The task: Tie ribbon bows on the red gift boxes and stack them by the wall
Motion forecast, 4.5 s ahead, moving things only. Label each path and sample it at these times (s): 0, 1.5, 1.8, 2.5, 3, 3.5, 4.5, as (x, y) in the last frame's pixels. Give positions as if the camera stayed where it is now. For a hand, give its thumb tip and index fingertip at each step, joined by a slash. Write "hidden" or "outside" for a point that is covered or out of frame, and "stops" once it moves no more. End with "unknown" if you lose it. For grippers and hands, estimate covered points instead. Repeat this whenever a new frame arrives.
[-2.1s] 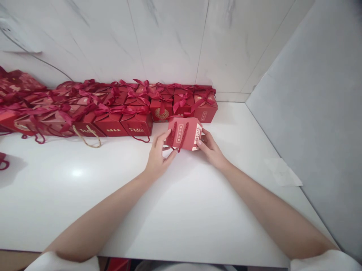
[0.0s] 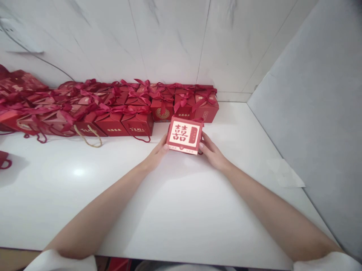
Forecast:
red gift box with ribbon bow and cord handles: (185, 135) (178, 143) (182, 147) (181, 153) (193, 142) (193, 141) (182, 149)
left hand: (169, 144)/(176, 131) (161, 136)/(171, 136) (170, 152)/(172, 136) (154, 137)/(155, 140) (148, 131)/(149, 131) (146, 131)/(148, 136) (158, 144)/(170, 130)
right hand: (198, 143)/(197, 128) (200, 152)/(186, 154) (199, 141)/(195, 143) (210, 145)/(208, 146) (223, 131)/(222, 130) (225, 123)/(218, 128) (221, 127)/(209, 137)

